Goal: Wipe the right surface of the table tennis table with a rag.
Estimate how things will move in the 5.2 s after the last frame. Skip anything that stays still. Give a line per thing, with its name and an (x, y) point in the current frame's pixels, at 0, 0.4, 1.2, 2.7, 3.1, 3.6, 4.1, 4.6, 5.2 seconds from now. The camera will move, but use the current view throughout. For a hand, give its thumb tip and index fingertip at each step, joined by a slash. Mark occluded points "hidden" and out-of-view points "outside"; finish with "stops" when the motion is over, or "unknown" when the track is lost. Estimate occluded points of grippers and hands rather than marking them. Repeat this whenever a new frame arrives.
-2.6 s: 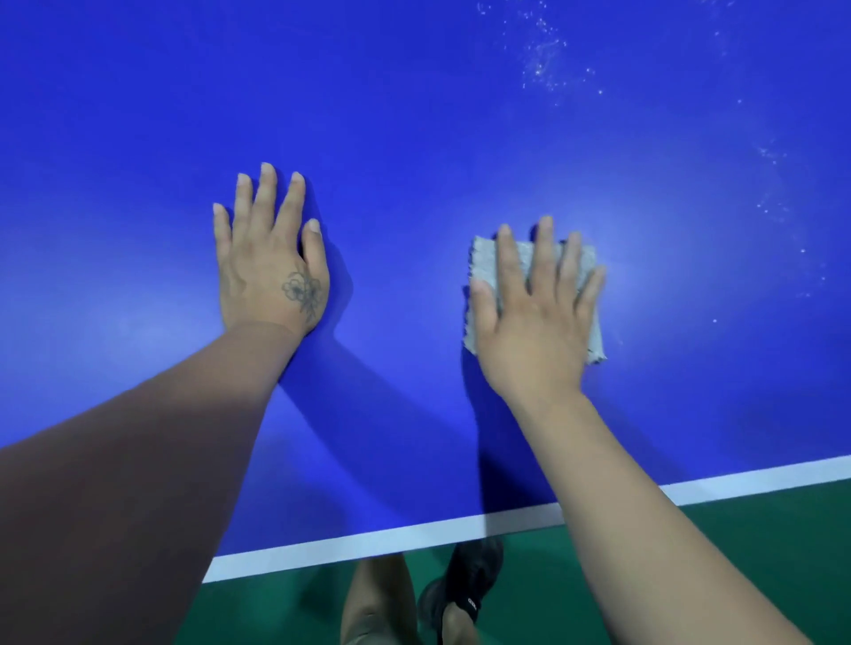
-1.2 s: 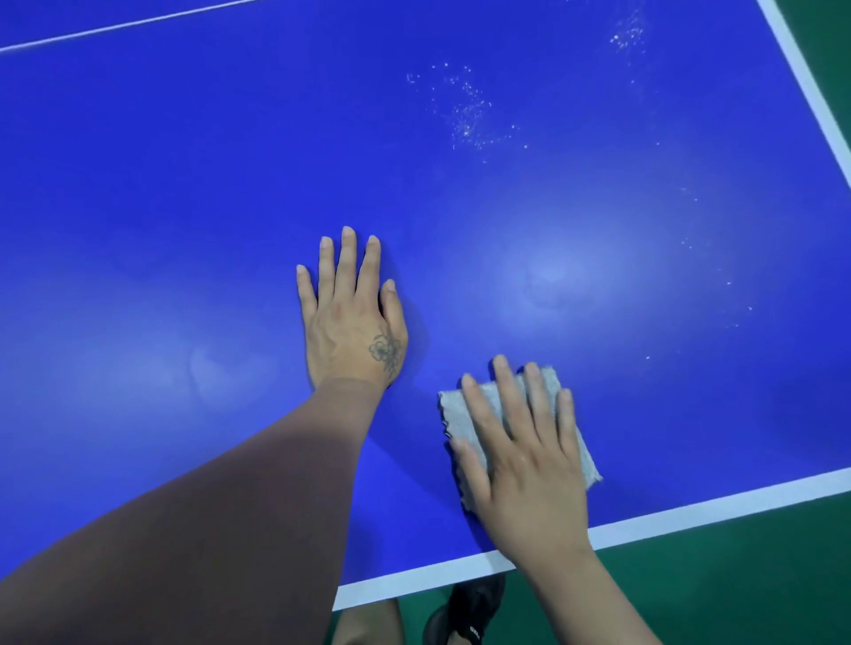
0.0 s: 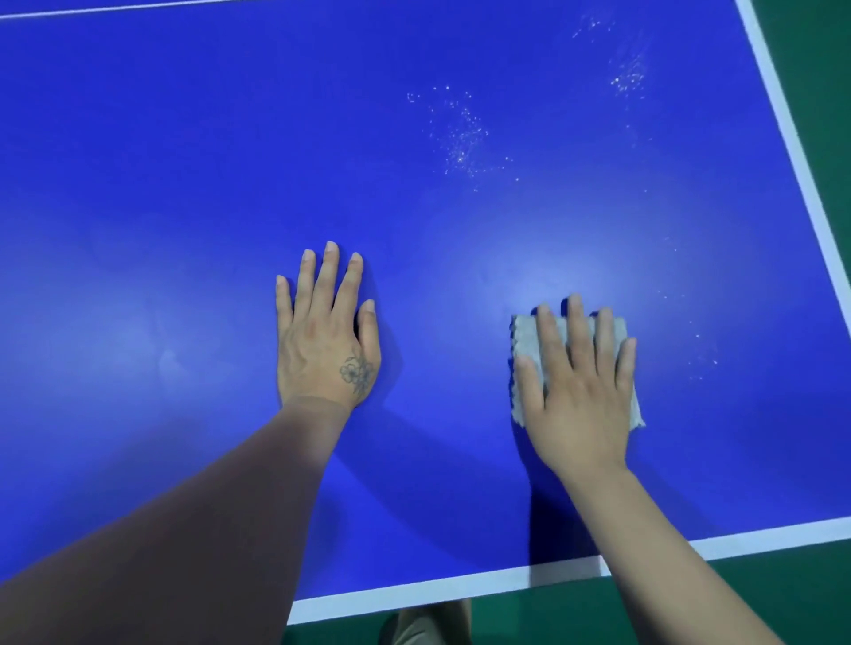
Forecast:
small grey rag: (576, 372) (468, 288) (511, 199) (518, 144) (420, 89) (501, 70) (382, 66) (523, 15) (519, 83)
left hand: (361, 300)/(346, 255) (360, 298)/(347, 254) (372, 143)/(343, 106) (350, 146)/(333, 106) (347, 148)/(325, 115) (349, 149)/(327, 115) (350, 152)/(326, 119) (354, 145)/(327, 113) (364, 131)/(331, 109)
right hand: (532, 358)/(553, 311) (419, 280)/(438, 233) (471, 177)/(526, 143) (478, 133)/(513, 96) (375, 72)/(409, 38) (461, 55)/(493, 25) (340, 67)/(354, 27) outside (483, 85)/(501, 40)

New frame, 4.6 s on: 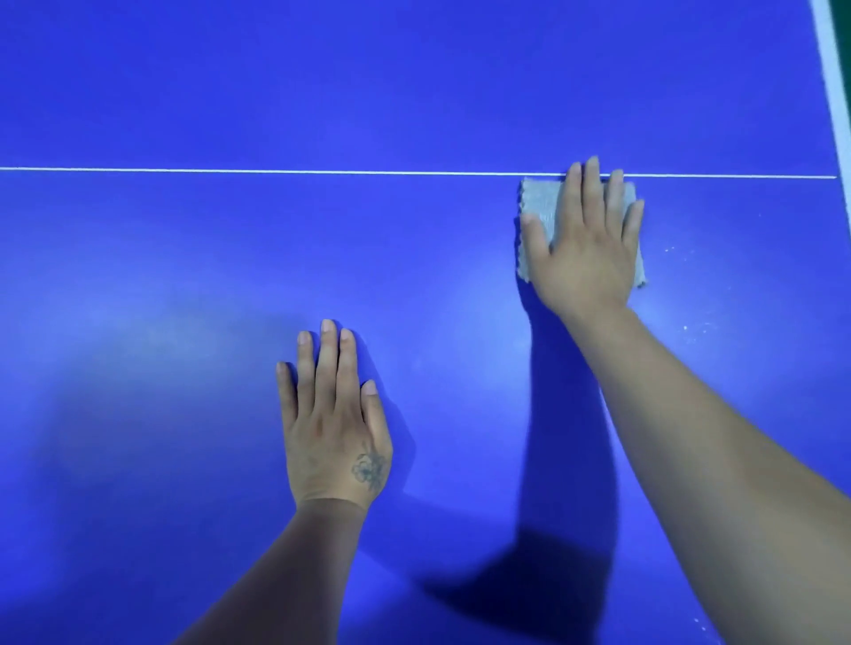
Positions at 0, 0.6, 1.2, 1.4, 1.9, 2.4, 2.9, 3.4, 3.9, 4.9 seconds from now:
small grey rag: (581, 233) (565, 327) (562, 227) (552, 303) (604, 269) (637, 438) (598, 384) (685, 470) (596, 576) outside
left hand: (359, 385)/(334, 335) (373, 371)/(339, 331) (469, 355)/(432, 309) (466, 354)/(433, 309) (469, 355)/(433, 309) (465, 356)/(434, 309) (464, 358)/(435, 309) (466, 358)/(436, 308) (473, 368)/(450, 319) (498, 605)/(487, 546)
right hand: (535, 214)/(584, 171) (520, 328)/(549, 268) (516, 215)/(553, 165) (507, 301)/(537, 245) (563, 248)/(611, 206) (587, 427)/(628, 371) (556, 366)/(600, 318) (638, 448)/(683, 398) (553, 566)/(562, 505) outside/(635, 578)

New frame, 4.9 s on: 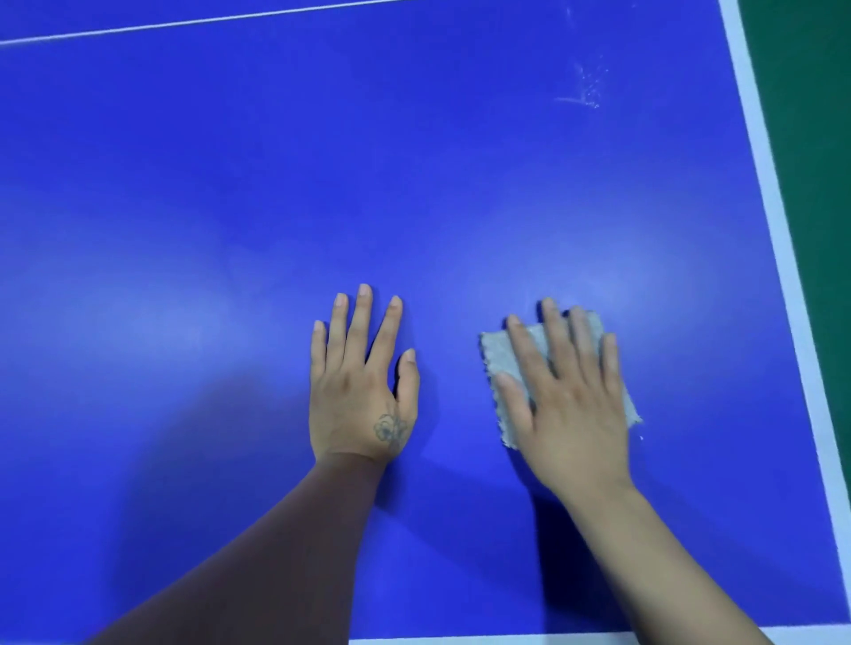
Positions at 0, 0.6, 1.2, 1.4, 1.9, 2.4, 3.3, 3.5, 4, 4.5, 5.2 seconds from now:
small grey rag: (557, 379) (534, 323) (634, 367) (581, 344) (596, 503) (575, 476) (654, 456) (656, 516) (685, 349) (665, 371) (582, 269)
left hand: (400, 347)/(387, 296) (401, 349)/(386, 298) (398, 348)/(384, 299) (400, 350)/(386, 299) (403, 351)/(385, 300) (447, 370)/(430, 311) (557, 364)/(535, 307) (555, 365)/(535, 309) (549, 362)/(531, 309) (548, 363)/(524, 311) (540, 366)/(517, 310)
right hand: (511, 372)/(526, 320) (487, 309)/(508, 260) (588, 344)/(615, 296) (536, 325)/(564, 277) (545, 495)/(560, 436) (529, 464)/(551, 406) (608, 438)/(632, 383) (606, 506)/(620, 445) (640, 327)/(672, 281) (616, 365)/(633, 311) (539, 261)/(554, 214)

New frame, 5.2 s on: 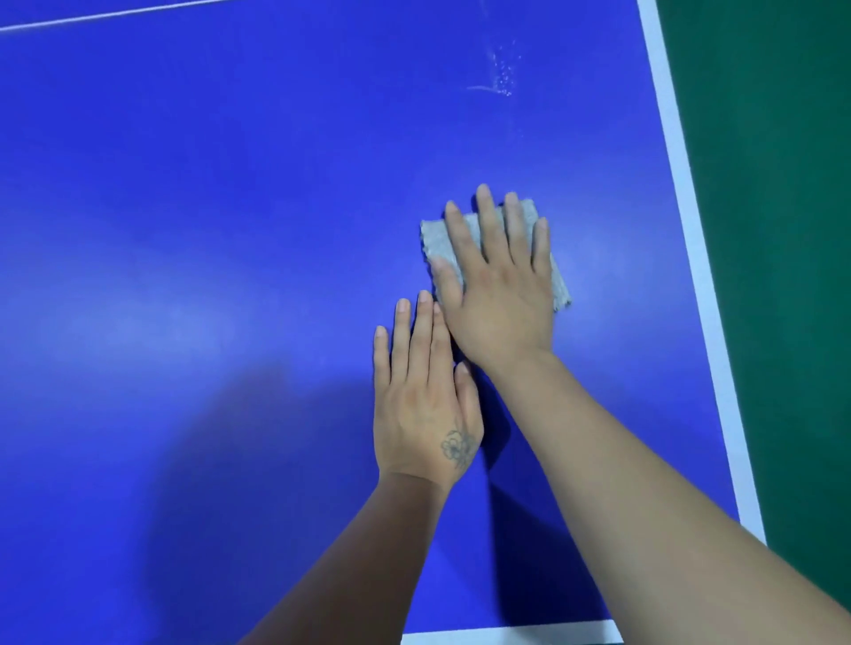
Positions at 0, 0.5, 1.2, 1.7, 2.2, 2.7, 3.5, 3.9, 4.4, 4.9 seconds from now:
small grey rag: (491, 263) (574, 181) (558, 173) (476, 82) (581, 63) (437, 47) (460, 7) (529, 89) outside (644, 63)
left hand: (449, 363)/(425, 307) (416, 198)/(397, 163) (396, 121)/(355, 85) (386, 125)/(358, 88) (387, 127)/(357, 90) (382, 144)/(359, 93) stops
right hand: (445, 257)/(462, 208) (541, 152)/(567, 113) (515, 159)/(549, 117) (429, 66)/(446, 26) (547, 42)/outside (388, 44)/(399, 7) outside (480, 98)/(490, 50) outside (608, 48)/(638, 2)

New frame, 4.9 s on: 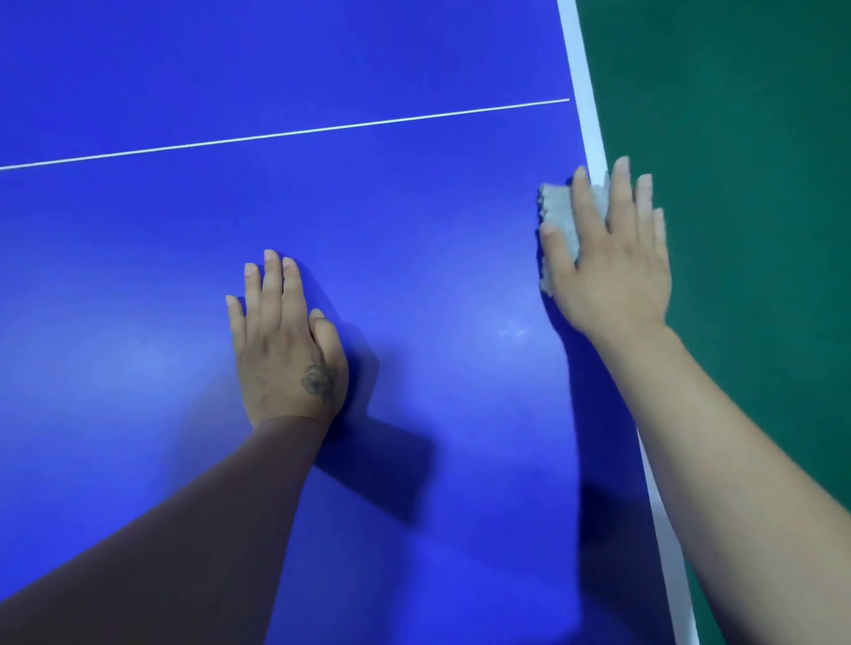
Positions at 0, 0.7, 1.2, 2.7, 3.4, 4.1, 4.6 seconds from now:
small grey rag: (596, 239) (611, 336) (548, 418) (608, 453) (654, 562) outside outside
left hand: (305, 317)/(278, 264) (315, 311)/(280, 263) (369, 367)/(338, 317) (429, 575)/(391, 512) (429, 584)/(389, 517) (433, 592)/(389, 520) (434, 590)/(390, 520)
right hand: (555, 226)/(588, 172) (566, 321)/(601, 265) (496, 418)/(511, 354) (557, 439)/(577, 379) (614, 537)/(653, 480) outside/(676, 593) outside

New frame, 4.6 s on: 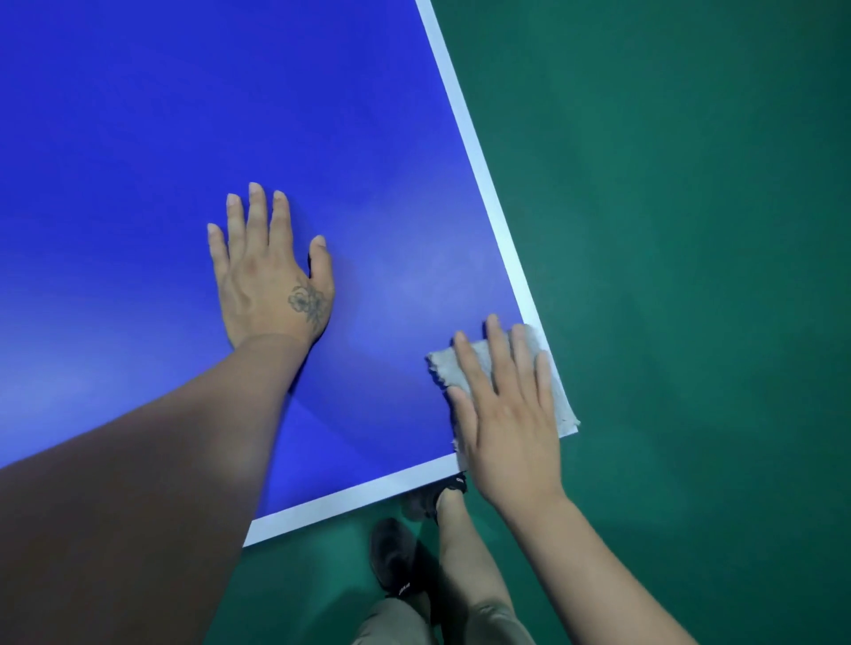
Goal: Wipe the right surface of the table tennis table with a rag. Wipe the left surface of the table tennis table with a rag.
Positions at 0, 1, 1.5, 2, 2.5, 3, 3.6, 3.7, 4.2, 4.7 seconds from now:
small grey rag: (503, 391) (523, 414) (532, 429) (502, 377) outside hidden hidden hidden hidden hidden
left hand: (311, 238)/(266, 192) (367, 321)/(366, 300) (495, 412)/(471, 394) (377, 430)/(345, 407) unknown
right hand: (463, 383)/(470, 336) (494, 407)/(483, 359) (540, 401)/(576, 340) (511, 379)/(498, 319) unknown

